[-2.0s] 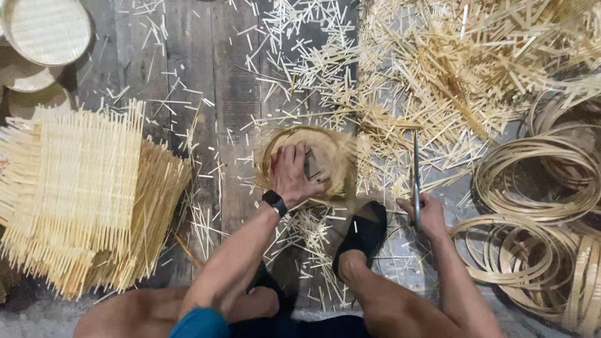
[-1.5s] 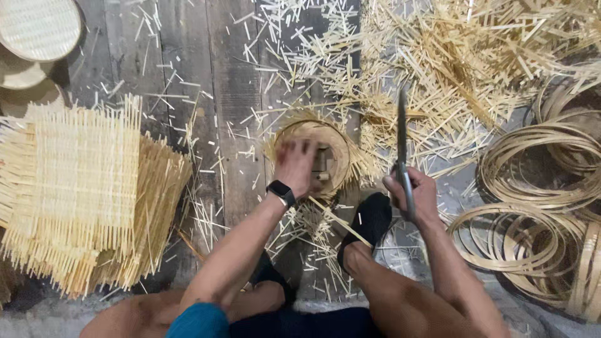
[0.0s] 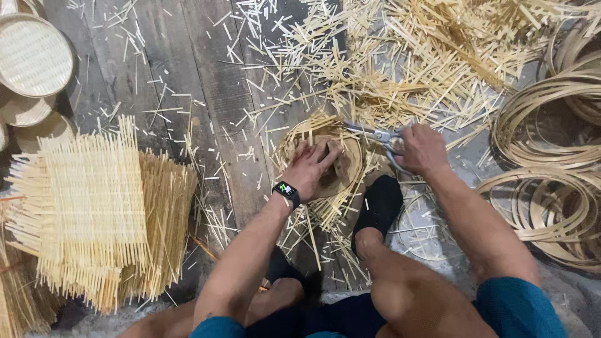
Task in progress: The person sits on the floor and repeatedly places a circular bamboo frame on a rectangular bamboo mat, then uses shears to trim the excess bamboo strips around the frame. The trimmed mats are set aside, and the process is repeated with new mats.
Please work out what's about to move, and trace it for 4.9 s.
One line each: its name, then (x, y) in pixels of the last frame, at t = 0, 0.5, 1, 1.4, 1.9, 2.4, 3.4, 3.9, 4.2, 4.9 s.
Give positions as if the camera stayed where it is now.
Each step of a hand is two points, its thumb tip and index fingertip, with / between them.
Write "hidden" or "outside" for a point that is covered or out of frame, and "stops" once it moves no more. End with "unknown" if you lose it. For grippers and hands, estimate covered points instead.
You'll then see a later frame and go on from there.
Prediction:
metal shears: (383, 138) (379, 135) (368, 133) (367, 133) (366, 130) (362, 133) (361, 143) (357, 137) (362, 133) (359, 140)
left hand: (314, 175)/(340, 147) (342, 172)/(299, 141) (334, 187)/(314, 134) (324, 189)/(328, 135) (342, 172)/(293, 147) (336, 183)/(295, 141) (317, 197)/(318, 141) (335, 183)/(298, 143) (335, 184)/(301, 142) (316, 196)/(321, 147)
right hand: (392, 151)/(406, 135) (384, 147)/(401, 130) (385, 149)/(398, 128) (384, 145)/(391, 126) (378, 147)/(388, 130) (380, 152)/(388, 130) (376, 153)/(383, 145) (372, 151)/(384, 136) (371, 149)/(387, 127) (377, 147)/(385, 138)

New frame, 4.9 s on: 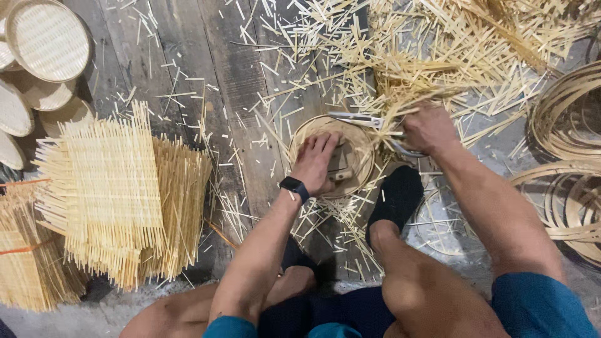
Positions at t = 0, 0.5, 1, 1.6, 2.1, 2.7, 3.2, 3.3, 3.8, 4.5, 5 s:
metal shears: (380, 124) (390, 129) (476, 86) stops
round woven bamboo tray: (332, 156) (332, 158) (341, 156) (343, 163) (340, 160) (331, 142) (346, 145) (347, 142) (295, 141) hidden hidden
round wooden mold with handle: (335, 158) (335, 161) (342, 157) (345, 163) (339, 161) (329, 143) (350, 159) (347, 162) (376, 179) (345, 180) (310, 145)
rectangular woven bamboo mat: (111, 186) (111, 186) (111, 186) (111, 186) (111, 186) (111, 186) (111, 186) (111, 186) (111, 186) (111, 186) (120, 205)
left hand: (331, 183)/(338, 133) (324, 189)/(346, 141) (329, 123)/(314, 110) (336, 118)/(331, 114) (303, 155)/(299, 155) (320, 178)/(320, 169) (331, 181)/(321, 151) (343, 168)/(335, 139) (262, 118)/(264, 121) (335, 149)/(342, 156) (183, 163)/(136, 157)
right hand: (401, 132)/(411, 121) (400, 129)/(409, 128) (416, 128)/(427, 119) (376, 146)/(383, 145) (377, 158)/(384, 157) (362, 163)/(364, 169) (347, 167)/(372, 132) (340, 173)/(367, 139) (404, 186)/(402, 158) (389, 173)/(373, 153) (363, 160)/(359, 164)

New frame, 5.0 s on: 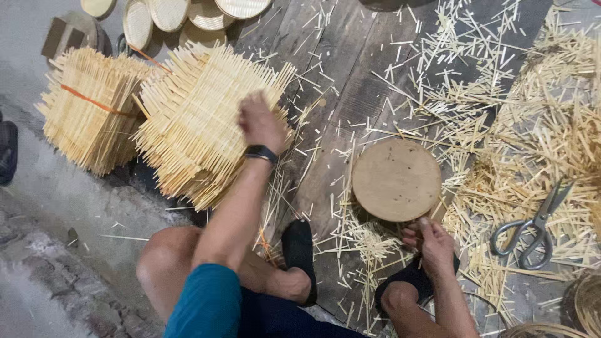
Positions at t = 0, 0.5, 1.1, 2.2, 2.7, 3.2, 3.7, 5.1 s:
rectangular woven bamboo mat: (216, 117) (391, 161) (401, 173) (415, 180) stops
bamboo ring frame: hidden hidden hidden hidden outside outside outside (424, 252)
left hand: (287, 123)/(260, 92) (369, 210)/(390, 200) (355, 166)/(353, 153) (354, 159)/(328, 133) (335, 162)/(313, 141) (334, 162)/(316, 143) (336, 162)/(318, 138) (404, 174)/(385, 188)
right hand: (424, 220)/(415, 221) (471, 206)/(440, 197) (429, 200)/(436, 196) outside outside outside outside (516, 234)/(507, 261)

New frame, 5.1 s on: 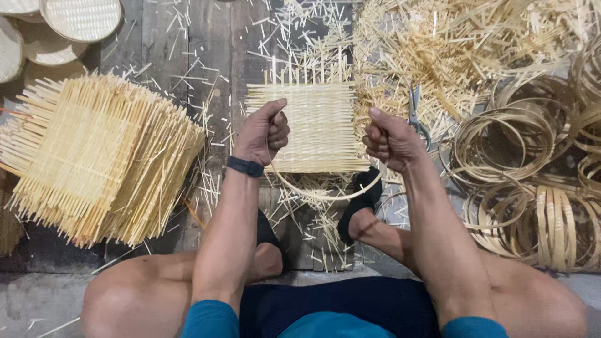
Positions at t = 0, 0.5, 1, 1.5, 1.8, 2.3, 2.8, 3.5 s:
bamboo ring frame: (327, 155) (305, 113) (300, 115) (301, 117) (303, 122) (303, 126) (306, 117) (302, 114)
left hand: (282, 99)/(274, 118) (257, 106)/(256, 109) (262, 119)/(259, 112) (262, 123)/(258, 118) (264, 126)/(260, 120) (266, 129)/(262, 125) (295, 83)/(295, 77) (292, 78)/(293, 83)
right hand: (374, 107)/(379, 130) (347, 112)/(349, 110) (338, 111)/(340, 109) (340, 112)/(342, 108) (341, 117)/(342, 113) (340, 117)/(343, 113) (286, 159)/(284, 126) (303, 88)/(300, 77)

